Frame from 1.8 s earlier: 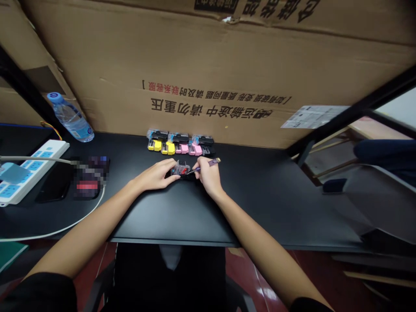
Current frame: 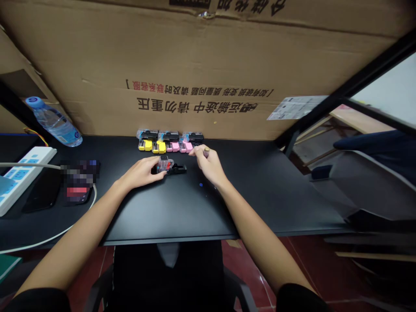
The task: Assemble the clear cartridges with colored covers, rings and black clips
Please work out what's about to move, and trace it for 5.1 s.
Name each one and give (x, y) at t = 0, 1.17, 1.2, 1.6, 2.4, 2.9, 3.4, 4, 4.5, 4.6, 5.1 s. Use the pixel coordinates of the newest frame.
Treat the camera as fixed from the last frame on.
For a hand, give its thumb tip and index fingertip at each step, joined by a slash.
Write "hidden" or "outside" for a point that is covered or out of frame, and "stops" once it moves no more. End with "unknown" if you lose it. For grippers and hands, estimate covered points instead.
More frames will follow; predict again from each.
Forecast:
purple screwdriver: (204, 153) (227, 144) (228, 145) (223, 146) (222, 146) stops
clear cartridge with red insert: (165, 165) (158, 169) stops
black clip: (177, 170) (212, 150) (212, 151) (201, 156) stops
left hand: (166, 173)/(157, 171) (160, 165)/(160, 162) (159, 164)/(158, 163) (121, 151)/(117, 158) (130, 158)/(124, 161) (125, 162)/(117, 160) (130, 164)/(122, 161) (132, 165)/(123, 161) (133, 167)/(125, 163) stops
right hand: (192, 147)/(190, 156) (219, 143)/(220, 144) (219, 142)/(219, 144) (215, 144)/(213, 146) (213, 146)/(211, 146) stops

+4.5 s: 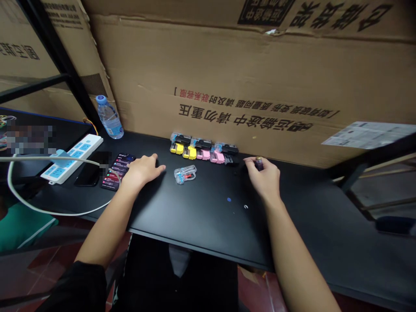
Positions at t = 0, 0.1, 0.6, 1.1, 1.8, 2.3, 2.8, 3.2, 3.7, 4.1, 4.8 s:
purple screwdriver: (258, 163) (258, 163) (258, 163) (257, 163) (256, 164) (255, 163) (254, 164) (225, 173) (125, 194) (122, 192) (182, 188)
left hand: (164, 166)/(156, 160) (164, 167)/(156, 161) (165, 166)/(157, 160) (165, 167)/(156, 161) (163, 163)/(156, 158) (165, 161)/(159, 156) (166, 156)/(165, 152) (170, 145)/(170, 148) (208, 157)/(207, 160) (210, 166)/(208, 169) (193, 152)/(195, 156)
right hand: (248, 162)/(244, 161) (248, 162)/(244, 161) (247, 162)/(243, 161) (247, 162)/(243, 161) (247, 161)/(242, 161) (245, 162)/(241, 161) (243, 162)/(240, 162) (215, 172)/(209, 171) (126, 194)/(114, 184) (124, 193)/(111, 181) (182, 186)/(172, 183)

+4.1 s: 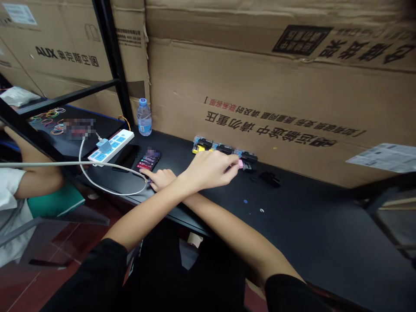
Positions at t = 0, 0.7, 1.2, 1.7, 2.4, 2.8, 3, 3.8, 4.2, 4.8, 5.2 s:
purple screwdriver: (149, 181) (204, 184) (262, 173) (288, 174) (258, 173) (265, 173) (302, 172) hidden hidden hidden (242, 165)
clear cartridge with red insert: (206, 173) (206, 173) (206, 173) (216, 174) (217, 166) (205, 156) (187, 144) hidden hidden hidden (187, 146)
clear cartridge with black clip: (203, 142) (203, 142) (203, 142) (203, 142) (203, 142) (203, 142) (203, 142) (203, 142) (202, 142) (200, 139) (223, 151)
left hand: (238, 164)/(233, 168) (220, 152)/(220, 157) (213, 162)/(208, 165) (216, 179)/(221, 172) (225, 171)/(220, 165) (212, 158)/(206, 152) (193, 145)/(185, 135) (192, 147)/(189, 149) (194, 148)/(193, 150) (196, 146)/(193, 150) (213, 152)/(215, 145)
right hand: (151, 182)/(140, 170) (204, 183)/(195, 178) (258, 168)/(247, 164) (304, 162)/(278, 165) (257, 164)/(245, 169) (264, 164)/(252, 170) (304, 164)/(289, 165) (254, 164)/(251, 159) (211, 149)/(209, 142) (203, 143)/(203, 137) (231, 159)/(232, 152)

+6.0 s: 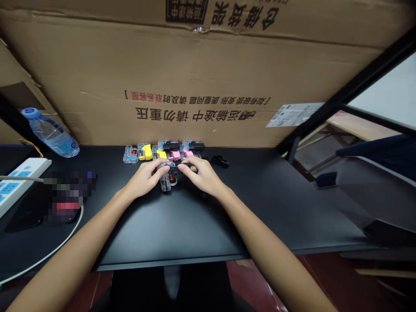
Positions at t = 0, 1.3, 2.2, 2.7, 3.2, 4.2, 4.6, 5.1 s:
purple screwdriver: (190, 166) (179, 176) (196, 170) (193, 168) (190, 168) (195, 166) stops
clear cartridge with black clip: (170, 177) (161, 168) (168, 178) stops
left hand: (168, 167)/(171, 163) (168, 162)/(170, 162) (176, 188)/(173, 175) (177, 189)/(175, 176) stops
right hand: (177, 166)/(179, 170) (170, 179)/(171, 178) (203, 150)/(187, 166) (181, 157)/(190, 171) (198, 148)/(186, 164) (180, 157)/(184, 169) stops

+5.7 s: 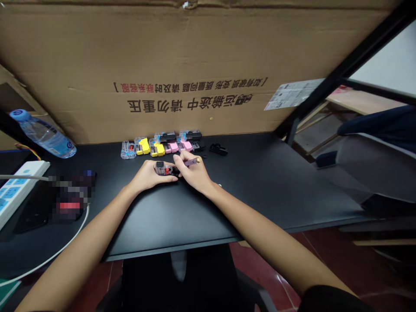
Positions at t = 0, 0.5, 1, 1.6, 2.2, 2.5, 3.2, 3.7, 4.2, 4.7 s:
purple screwdriver: (188, 163) (193, 156) (191, 156) (193, 158) (183, 176) (198, 158) (197, 155) (196, 156) (191, 159) (192, 161)
clear cartridge with black clip: (168, 170) (168, 170) (171, 176) (167, 168) (164, 166) (165, 165) (164, 163) (162, 162) (162, 161) (157, 158)
left hand: (177, 180)/(177, 168) (178, 180)/(176, 168) (179, 187)/(179, 172) (176, 179)/(175, 166) (175, 174)/(173, 164) (174, 173)/(170, 162) (174, 171)/(168, 160) (171, 168)/(167, 158) (171, 166)/(166, 158) (167, 161)/(162, 154)
right hand: (173, 155)/(184, 167) (176, 149)/(184, 163) (174, 155)/(183, 162) (175, 152)/(185, 164) (169, 169)/(182, 176) (181, 149)/(190, 163) (182, 150)/(192, 162) (181, 151)/(192, 162) (176, 154)/(187, 165) (175, 156)/(178, 165)

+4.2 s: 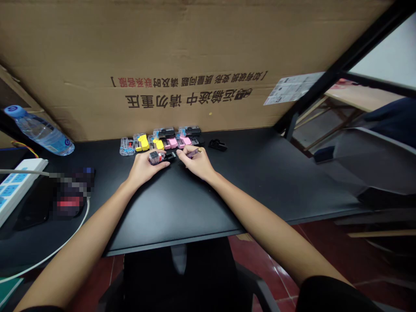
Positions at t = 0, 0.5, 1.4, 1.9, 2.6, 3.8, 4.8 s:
purple screwdriver: (190, 154) (191, 156) (217, 137) (191, 150) (209, 141) (183, 158) (177, 164)
clear cartridge with black clip: (161, 157) (156, 154) (156, 153) (158, 156) (167, 164) (164, 157) (162, 159)
left hand: (170, 162)/(166, 154) (166, 156)/(161, 150) (165, 158)/(155, 139) (165, 160)/(158, 147) (172, 169)/(169, 161) (167, 160)/(164, 155) (164, 159)/(163, 156)
right hand: (175, 149)/(186, 161) (174, 151)/(178, 161) (209, 130)/(210, 139) (177, 147)/(184, 154) (197, 139)/(203, 147) (173, 161)/(175, 161) (172, 165)/(168, 166)

